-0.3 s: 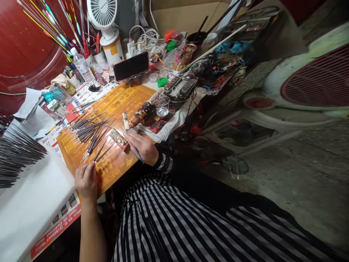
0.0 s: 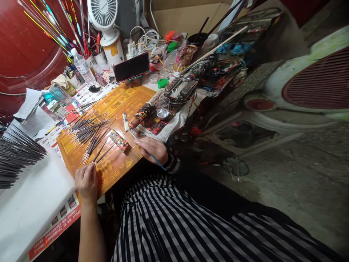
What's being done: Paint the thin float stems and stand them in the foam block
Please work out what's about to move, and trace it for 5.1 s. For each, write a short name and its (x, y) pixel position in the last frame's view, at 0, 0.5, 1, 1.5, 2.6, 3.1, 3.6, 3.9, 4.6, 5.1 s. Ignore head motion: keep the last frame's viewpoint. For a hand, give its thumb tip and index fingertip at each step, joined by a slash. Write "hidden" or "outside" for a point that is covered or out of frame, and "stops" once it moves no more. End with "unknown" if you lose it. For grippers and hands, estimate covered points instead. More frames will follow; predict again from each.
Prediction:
thin blue-handled paintbrush: (151, 155) (148, 154) (148, 154) (142, 167) (138, 169) (138, 169) (138, 169) (131, 183) (123, 190) (123, 191)
right hand: (141, 149)/(134, 142) (140, 150)/(133, 142) (139, 149)/(132, 142) (133, 162)/(126, 156) (129, 161)/(121, 156) (129, 162)/(121, 157) (129, 162)/(121, 158) (121, 176)/(112, 173) (117, 183)/(106, 181) (117, 182)/(106, 181)

